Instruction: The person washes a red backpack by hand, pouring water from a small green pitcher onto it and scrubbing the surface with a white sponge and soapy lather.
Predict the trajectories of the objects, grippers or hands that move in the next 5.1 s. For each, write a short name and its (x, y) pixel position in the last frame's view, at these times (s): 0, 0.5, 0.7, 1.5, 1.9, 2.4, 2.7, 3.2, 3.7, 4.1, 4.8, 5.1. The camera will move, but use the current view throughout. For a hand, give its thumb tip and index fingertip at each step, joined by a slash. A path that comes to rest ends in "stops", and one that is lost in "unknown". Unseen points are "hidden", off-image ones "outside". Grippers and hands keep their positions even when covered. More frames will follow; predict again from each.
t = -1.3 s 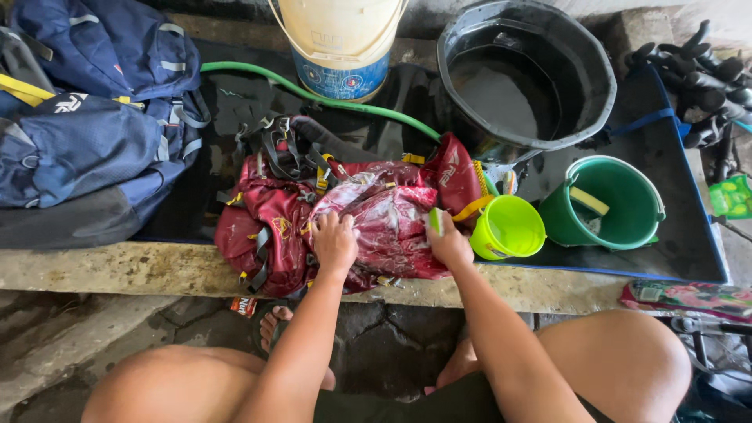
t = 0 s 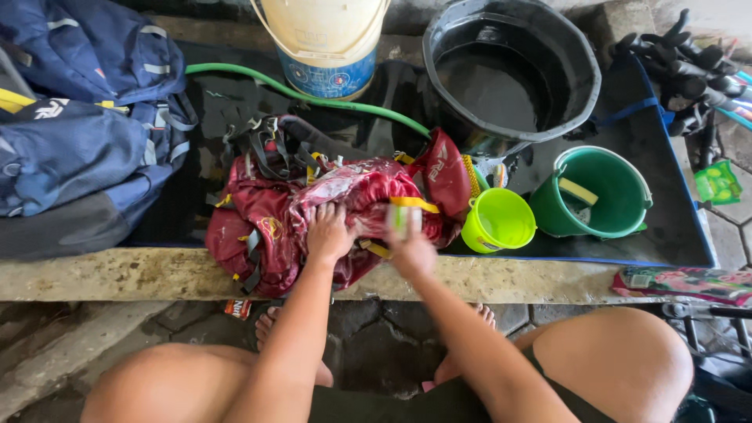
white and green scrubbing sponge: (403, 221) (425, 217) (355, 224) (428, 214) (361, 215) (340, 212) (385, 189) (373, 200) (340, 235) (354, 239) (523, 180) (523, 180)
left hand: (356, 228)/(340, 207) (304, 204)/(301, 210) (301, 205)/(297, 212) (393, 233)/(385, 225) (323, 233)/(317, 231) (309, 243)/(305, 237) (316, 246)/(307, 239) (315, 244)/(308, 236) (303, 185)/(302, 186) (299, 184)/(293, 187) (381, 192)/(374, 190) (428, 197)/(423, 185)
right hand: (380, 244)/(388, 224) (412, 229)/(422, 217) (345, 242)/(357, 220) (427, 215)/(443, 204) (351, 231)/(355, 204) (329, 233)/(341, 209) (378, 203)/(393, 199) (353, 217)/(378, 210) (340, 255)/(342, 225) (354, 254)/(354, 229) (511, 230)/(549, 233) (512, 234)/(540, 239)

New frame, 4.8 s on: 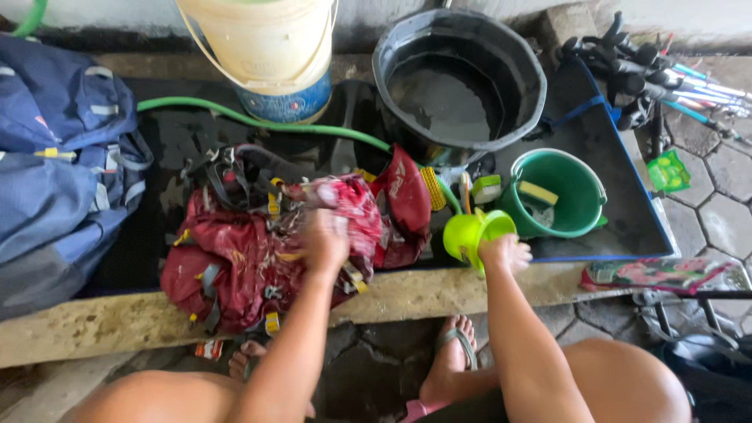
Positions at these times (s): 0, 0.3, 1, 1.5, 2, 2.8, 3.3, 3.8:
small lime green pitcher: (477, 236) (470, 226) (463, 108) (427, 110) (388, 119) (408, 202) (400, 192) (416, 214)
left hand: (341, 216)/(334, 214) (385, 219)/(379, 207) (338, 219)/(309, 201) (338, 222)/(310, 201) (306, 241)/(293, 209) (332, 237)/(301, 212) (357, 202)/(348, 196) (347, 209)/(343, 196)
right hand: (478, 239)/(515, 239) (479, 243)/(507, 245) (484, 115)/(498, 80) (442, 129)/(449, 117) (417, 121)/(426, 98) (412, 190)/(420, 189) (418, 175)/(424, 181) (414, 198)/(423, 200)

